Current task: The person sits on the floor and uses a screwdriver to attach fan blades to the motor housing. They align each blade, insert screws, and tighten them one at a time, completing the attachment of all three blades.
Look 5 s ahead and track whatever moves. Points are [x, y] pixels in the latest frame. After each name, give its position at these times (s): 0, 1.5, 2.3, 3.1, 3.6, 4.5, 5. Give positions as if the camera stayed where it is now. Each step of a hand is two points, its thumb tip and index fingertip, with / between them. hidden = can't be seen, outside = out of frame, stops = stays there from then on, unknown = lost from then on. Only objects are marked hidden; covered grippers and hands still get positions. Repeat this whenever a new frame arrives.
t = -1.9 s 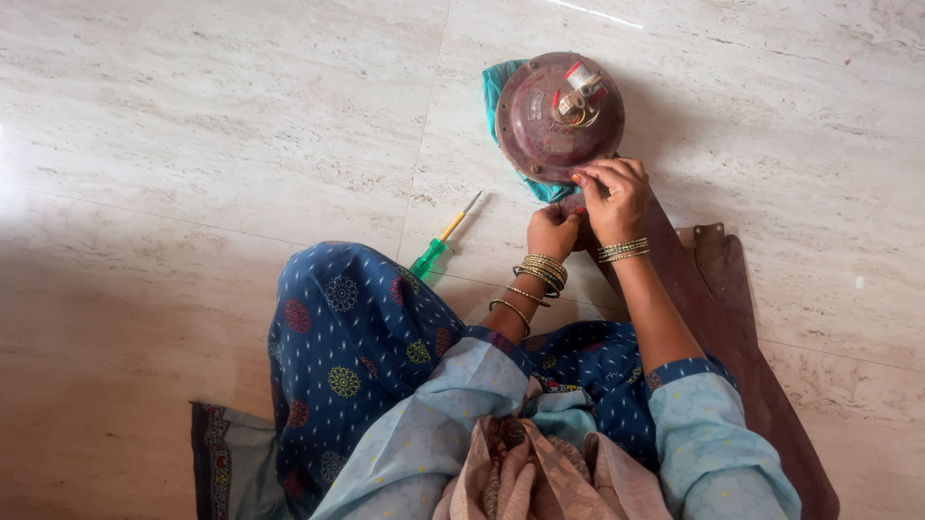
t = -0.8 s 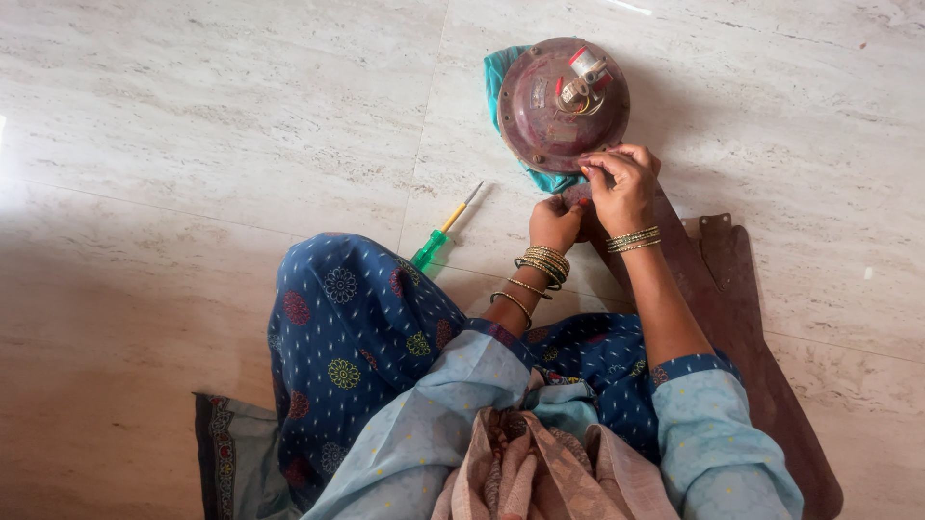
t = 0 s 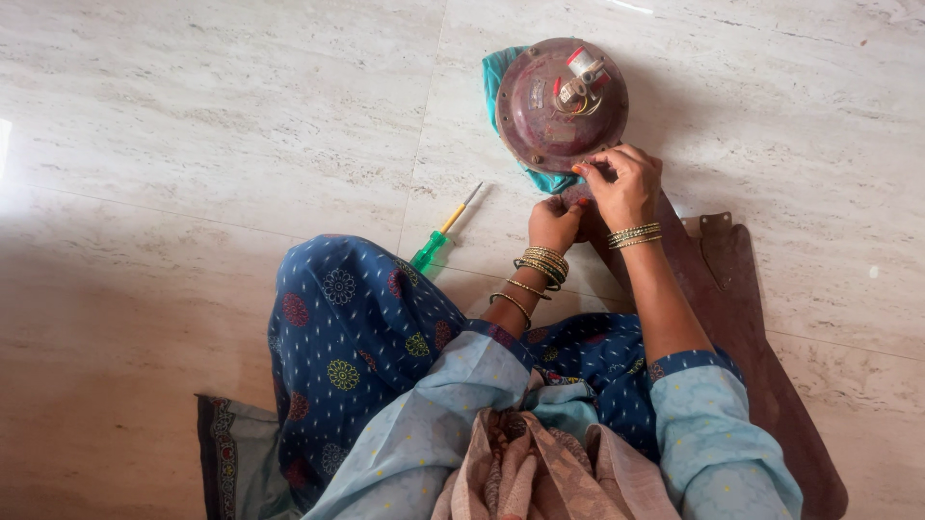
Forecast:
green-handled screwdriver: [442, 231] [442, 231] [537, 239] [671, 156] [660, 149] stops
maroon fan blade: [685, 289] [745, 358] stops
left hand: [579, 204]/[577, 207] [532, 197]/[524, 200] [522, 212]/[519, 205] [650, 179]/[655, 149] [646, 162]/[651, 131] [656, 163]/[661, 135] [657, 158]/[658, 133]
right hand: [579, 168]/[593, 162] [580, 178]/[595, 158] [566, 294]/[577, 251] [696, 154]/[729, 120] [678, 152]/[702, 116] stops

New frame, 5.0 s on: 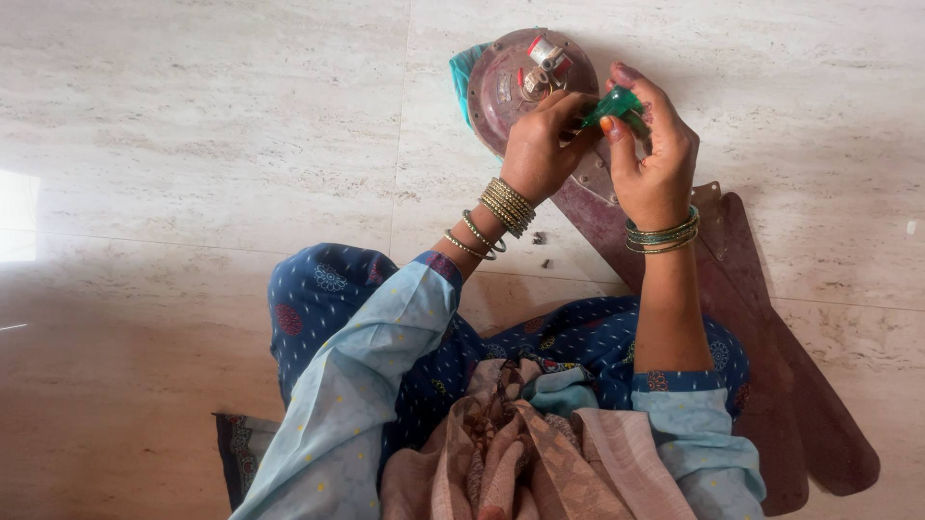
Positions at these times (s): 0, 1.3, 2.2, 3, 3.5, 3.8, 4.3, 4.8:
green-handled screwdriver: [596, 116] [588, 121] [588, 123] [584, 124] [585, 123] [585, 125] [585, 127] [593, 136]
right hand: [614, 115]/[621, 72] [598, 112]/[617, 83] [589, 114]/[615, 88] [586, 112]/[612, 87] [592, 115]/[614, 87] [589, 117]/[610, 89] [596, 123]/[609, 93] [584, 122]/[607, 106]

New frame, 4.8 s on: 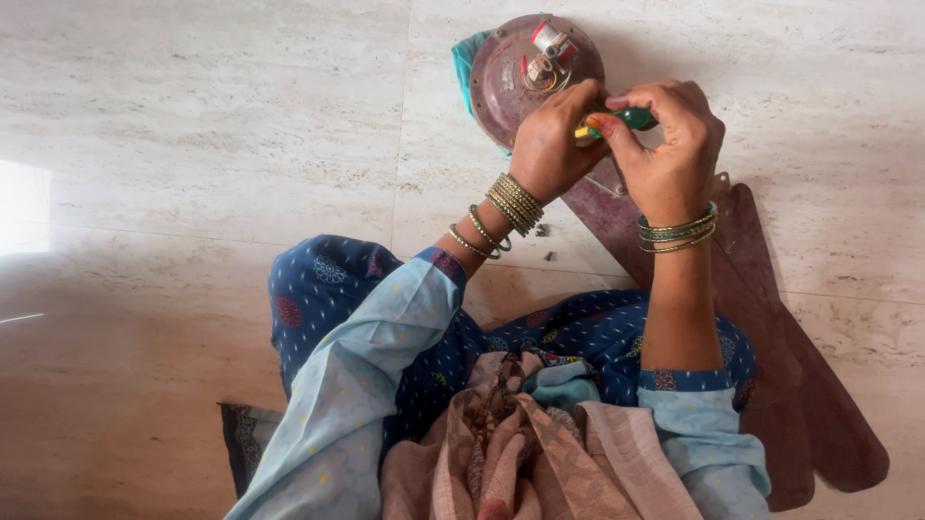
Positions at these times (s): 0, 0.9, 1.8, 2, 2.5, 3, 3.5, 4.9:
right hand: [595, 113]/[619, 96] [614, 118]/[619, 89] [593, 120]/[628, 88] [602, 118]/[621, 90] [599, 126]/[617, 91] [593, 128]/[599, 88] [601, 117]/[624, 91] [595, 123]/[626, 105]

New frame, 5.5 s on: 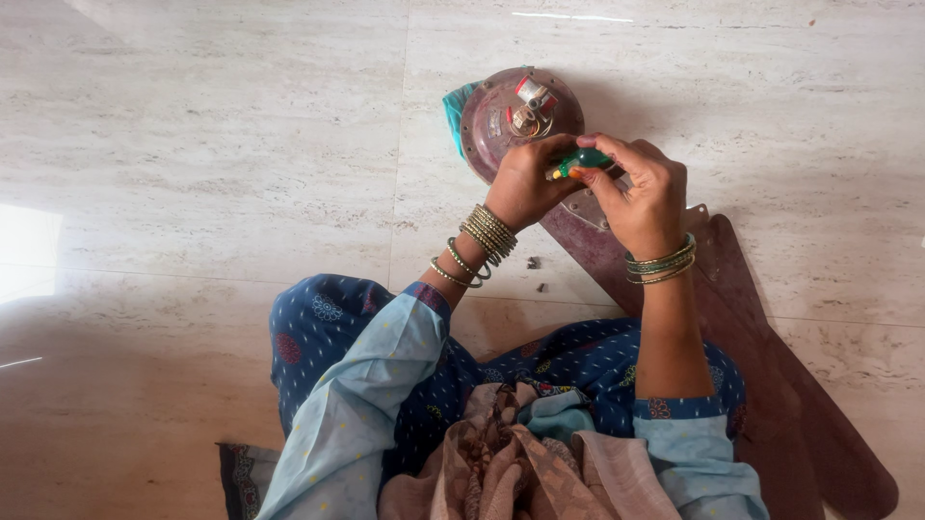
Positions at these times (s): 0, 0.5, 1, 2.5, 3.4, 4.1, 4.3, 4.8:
green-handled screwdriver: [571, 165] [573, 162] [578, 160] [628, 183] [598, 220] [594, 200] [580, 187] [583, 172]
left hand: [587, 178]/[578, 141] [587, 174]/[585, 139] [591, 177]/[589, 137] [538, 281]/[528, 250] [546, 296]/[544, 233] stops
right hand: [578, 164]/[584, 134] [576, 166]/[586, 130] [576, 156]/[605, 139] [617, 206]/[594, 204] [612, 237]/[605, 219] [621, 204]/[603, 203] [605, 188]/[604, 194] [595, 185]/[598, 164]

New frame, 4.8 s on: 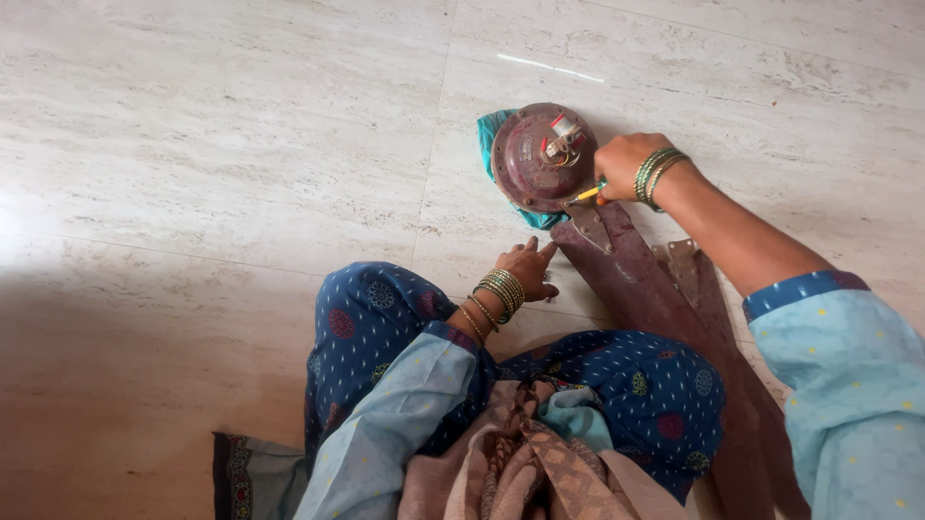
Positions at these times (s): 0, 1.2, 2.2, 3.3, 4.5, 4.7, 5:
green-handled screwdriver: [596, 189] [613, 190] [610, 184] [604, 277] [520, 256] [519, 253] [526, 240]
small metal screw: [553, 298] [553, 298] [553, 298] [553, 298] [543, 286] [545, 270] [583, 222]
left hand: [554, 299]/[555, 242] [566, 296]/[565, 229] [560, 296]/[559, 232] [548, 271]/[544, 232] [487, 262]/[485, 259] [495, 262]/[488, 252] [522, 247]/[507, 238]
right hand: [605, 200]/[608, 184] [631, 202]/[613, 192] [608, 201]/[611, 189] [585, 276]/[584, 273] [540, 290]/[543, 284] [548, 278]/[552, 270] [585, 228]/[586, 221]

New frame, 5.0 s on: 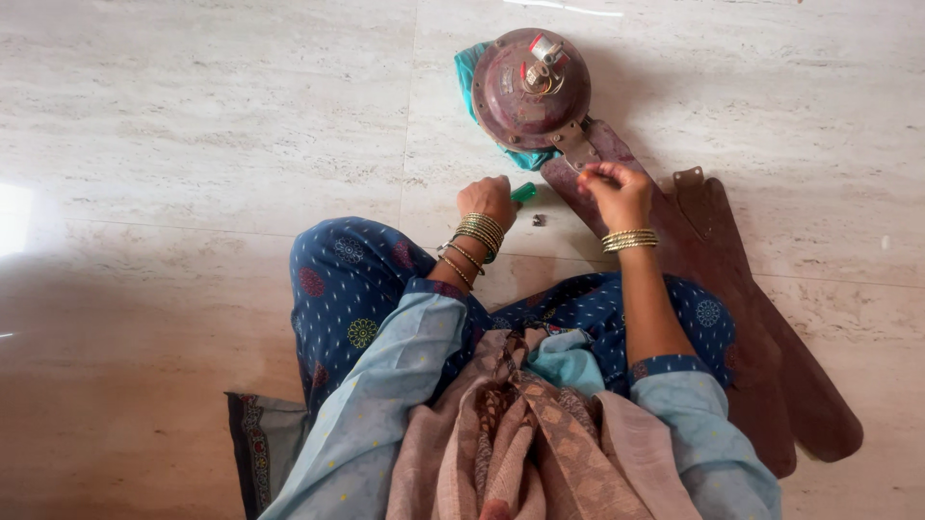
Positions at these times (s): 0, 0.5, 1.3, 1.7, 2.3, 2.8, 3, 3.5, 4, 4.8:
green-handled screwdriver: [513, 201] [477, 211] stops
small metal screw: [582, 172] [571, 120] [568, 114] [572, 116] [578, 120] [569, 123] stops
left hand: [519, 204]/[503, 195] [546, 213]/[534, 192] [543, 220]/[527, 205] [533, 218]/[521, 204] [518, 206]/[516, 202] [515, 203]/[516, 200] [512, 201]/[514, 199] [522, 203]/[515, 201] [527, 204]/[514, 201] [534, 199]/[522, 163]
right hand: [586, 177]/[587, 170] [575, 125]/[575, 116] [574, 118]/[574, 110] [539, 216]/[539, 208] [586, 126]/[587, 118] [581, 126]/[573, 119] [581, 127]/[574, 122] [574, 128]/[575, 120] stops

